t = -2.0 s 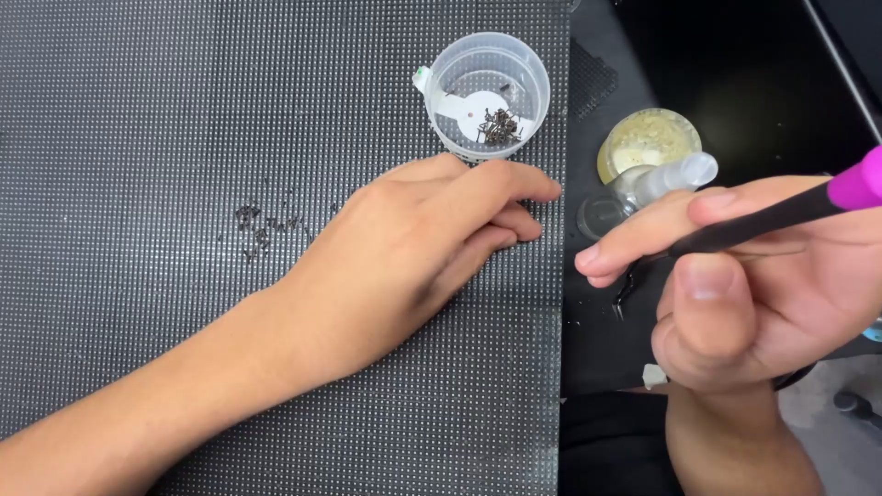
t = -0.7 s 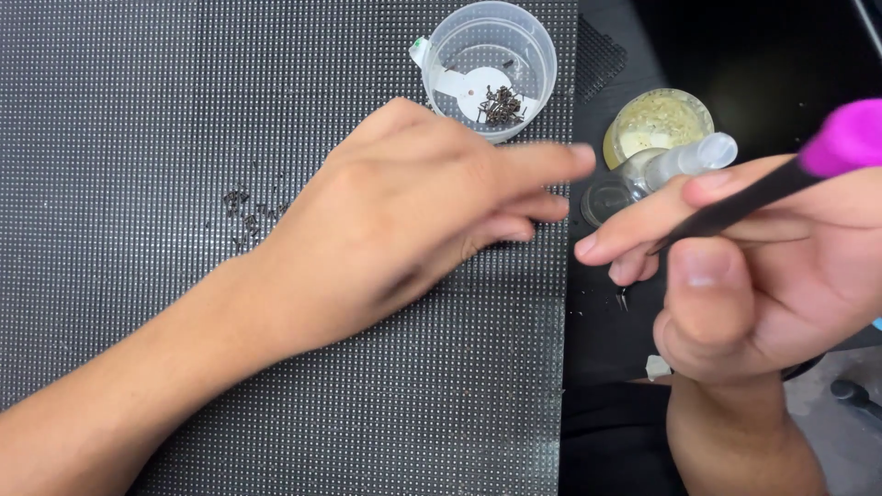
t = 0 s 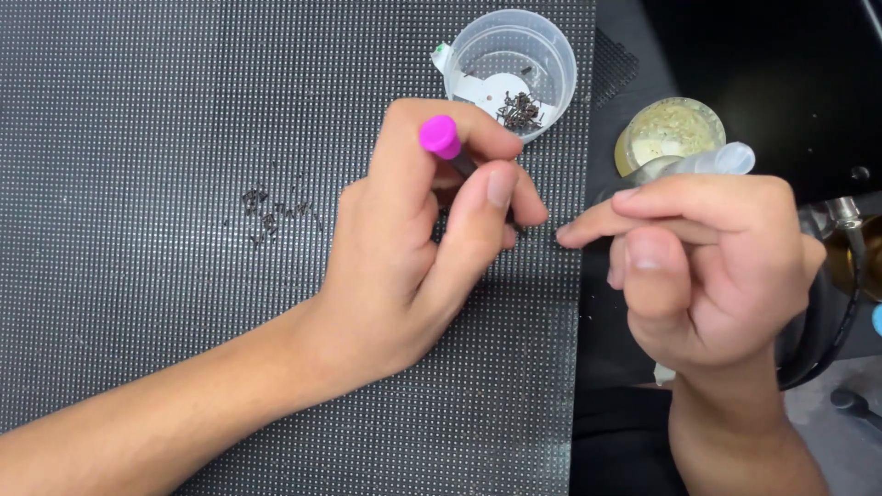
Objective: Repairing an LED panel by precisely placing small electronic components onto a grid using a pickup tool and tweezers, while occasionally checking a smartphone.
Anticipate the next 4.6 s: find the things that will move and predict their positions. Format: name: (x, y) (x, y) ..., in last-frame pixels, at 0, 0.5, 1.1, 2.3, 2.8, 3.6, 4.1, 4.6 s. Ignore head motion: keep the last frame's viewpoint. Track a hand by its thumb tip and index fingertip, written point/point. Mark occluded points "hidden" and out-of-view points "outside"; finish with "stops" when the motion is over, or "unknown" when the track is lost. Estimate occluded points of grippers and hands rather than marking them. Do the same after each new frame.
black screwdriver with magenta cap: (469, 169) (476, 168) (481, 170) (492, 169) (503, 181) hidden hidden hidden
left hand: (499, 174)/(499, 156) (507, 175)/(511, 163) (510, 178)/(507, 182) (521, 181)/(514, 174) (530, 197)/(528, 175) (610, 250)/(644, 221) (566, 246)/(656, 217) (570, 270)/(659, 232)
right hand: (653, 224)/(627, 194) (618, 211)/(603, 200) (616, 210)/(599, 204) (623, 207)/(604, 202) (621, 210)/(601, 205) (623, 248)/(609, 212) (641, 207)/(624, 209) (623, 238)/(607, 214)

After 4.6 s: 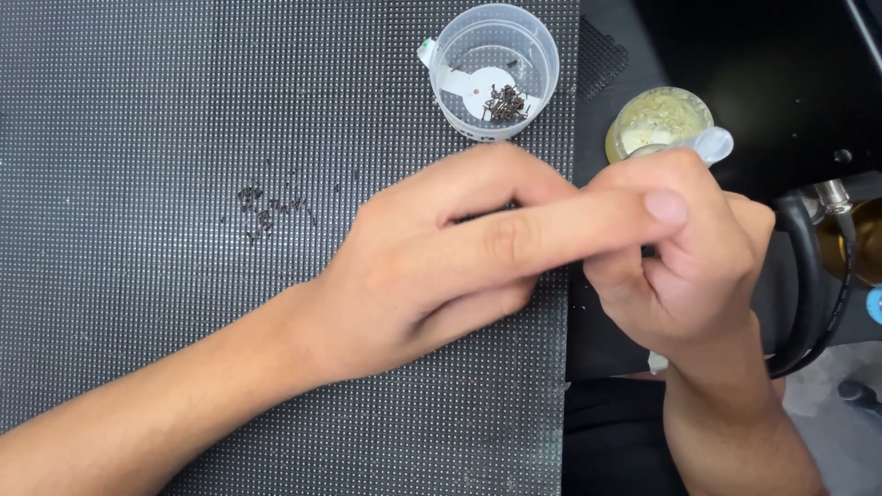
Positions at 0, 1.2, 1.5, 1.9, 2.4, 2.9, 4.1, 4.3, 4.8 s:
black screwdriver with magenta cap: hidden hidden hidden hidden hidden hidden (169, 273) (344, 366) (382, 414)
left hand: (544, 251)/(631, 211) (582, 244)/(655, 181) (574, 227)/(658, 177) (577, 216)/(643, 167) (577, 249)/(660, 186) (565, 200)/(633, 136) (196, 299)/(185, 276) (257, 445)/(293, 421) (223, 239)/(236, 217)
right hand: (604, 223)/(593, 201) (741, 195)/(698, 179) (730, 190)/(691, 180) (725, 191)/(683, 181) (713, 197)/(657, 173) (712, 188)/(681, 183) (537, 214)/(507, 220) (421, 333)/(409, 269) (431, 422)/(431, 389)

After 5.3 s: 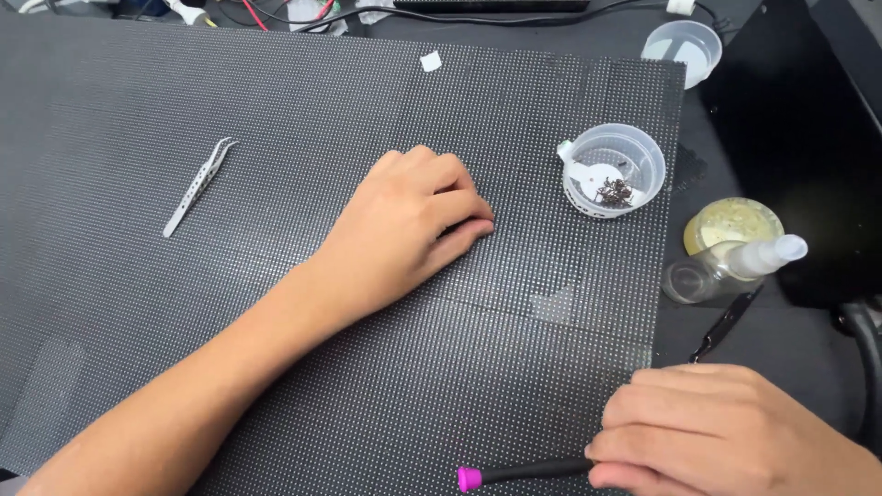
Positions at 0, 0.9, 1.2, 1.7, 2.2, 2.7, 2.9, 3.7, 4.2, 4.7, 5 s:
black screwdriver with magenta cap: (540, 470) (618, 236) (607, 222) (590, 224) (589, 220) (591, 219) (591, 218) (587, 218) (571, 220) (601, 220) (599, 217)
left hand: (490, 228)/(483, 223) (496, 227)/(480, 238) (499, 228)/(485, 236) (500, 223)/(485, 225) (462, 196)/(455, 199) (475, 231)/(445, 230) (482, 224)/(443, 229) (511, 227)/(501, 229) (508, 230)/(508, 224) (507, 227)/(490, 240) (497, 231)/(486, 238)
right hand: (586, 474)/(593, 459) (640, 289)/(631, 292) (629, 263)/(626, 272) (621, 257)/(618, 271) (623, 260)/(622, 265) (624, 260)/(621, 268) (625, 260)/(620, 271) (622, 255)/(620, 271) (606, 269)/(605, 275) (640, 267)/(648, 269) (640, 265)/(647, 264)

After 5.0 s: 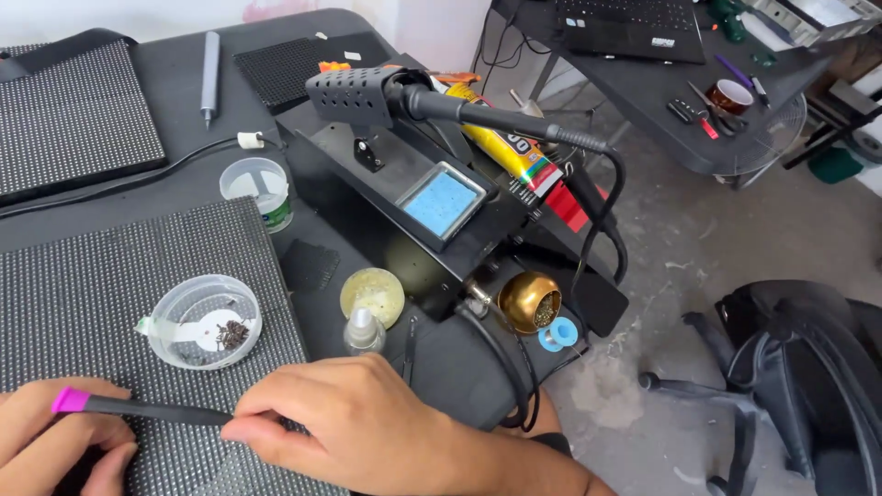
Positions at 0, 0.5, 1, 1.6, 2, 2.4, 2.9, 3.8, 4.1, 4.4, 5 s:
black screwdriver with magenta cap: (160, 412) (161, 411) (162, 412) (162, 414) (161, 415) (162, 416) (156, 431) outside outside outside (1, 470)
left hand: (135, 443)/(125, 460) (135, 429)/(130, 456) (129, 427)/(126, 458) (129, 433)/(129, 453) (129, 429)/(130, 440) (127, 441)/(128, 445) (103, 467)/(100, 429) (50, 442)/outside (45, 450)/outside (44, 448)/outside (56, 449)/outside
right hand: (233, 426)/(248, 416) (234, 426)/(252, 415) (235, 426)/(255, 414) (233, 426)/(254, 419) (236, 428)/(251, 422) (235, 428)/(255, 421) (226, 444)/(235, 439) (213, 465)/(221, 458) (211, 462)/(220, 455) (212, 459)/(223, 458) (215, 461)/(226, 459)

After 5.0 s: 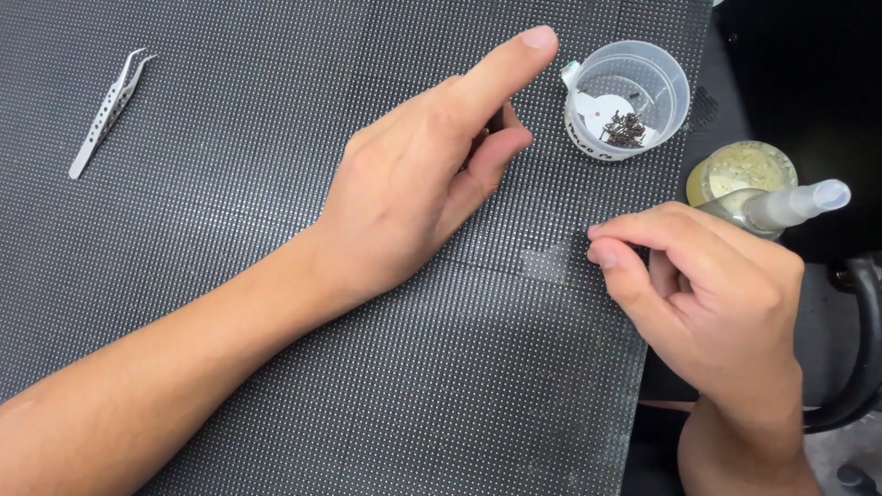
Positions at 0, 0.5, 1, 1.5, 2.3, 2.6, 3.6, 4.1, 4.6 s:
black screwdriver with magenta cap: (496, 121) (499, 124) (506, 122) (514, 120) (512, 121) (505, 121) (481, 94) (483, 136) (440, 133)
left hand: (519, 133)/(527, 49) (523, 134)/(530, 58) (538, 137)/(560, 64) (534, 133)/(548, 56) (525, 129)/(568, 74) (534, 137)/(562, 84) (488, 142)/(541, 32) (487, 193)/(522, 54) (447, 171)/(465, 66)
right hand: (601, 236)/(598, 241) (601, 230)/(596, 239) (601, 230)/(596, 239) (598, 231)/(593, 240) (596, 234)/(593, 242) (596, 234)/(593, 242) (613, 240)/(608, 242) (634, 235)/(634, 239) (640, 235)/(645, 242)

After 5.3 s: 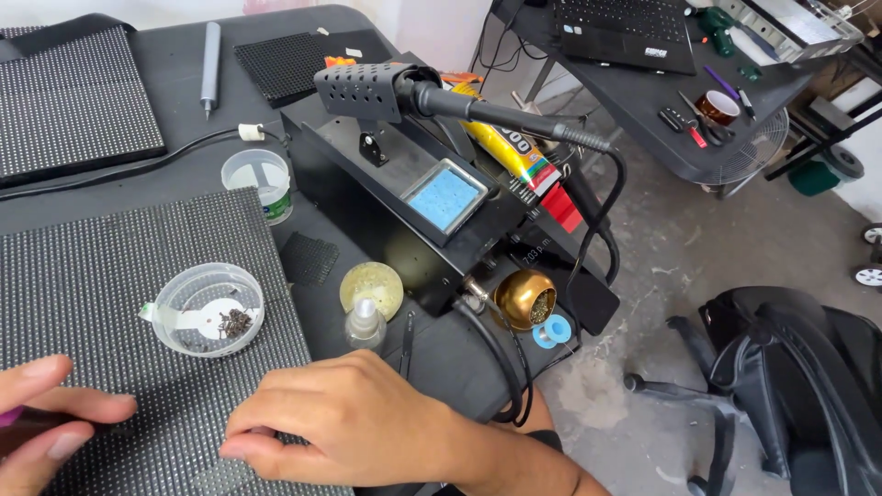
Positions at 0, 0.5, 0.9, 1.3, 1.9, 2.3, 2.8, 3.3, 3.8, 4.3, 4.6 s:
black screwdriver with magenta cap: (44, 420) (72, 418) (78, 415) (43, 421) (56, 418) (38, 429) outside outside (2, 454) (2, 454) (4, 461)
left hand: (71, 430)/(62, 355) (120, 447)/(81, 347) (111, 438)/(89, 346) (80, 433)/(65, 349) (97, 432)/(85, 356) (62, 439)/(93, 360) (58, 450)/(28, 398) (32, 457)/(37, 401) (66, 461)/(37, 391) (35, 457)/(36, 403) (26, 457)/(52, 415)
right hand: (227, 438)/(242, 432) (228, 438)/(243, 432) (231, 435)/(245, 429) (231, 438)/(246, 426) (232, 437)/(247, 426) (221, 445)/(220, 446) (211, 450)/(210, 455) (214, 450)/(211, 455) (209, 450)/(211, 455) stops

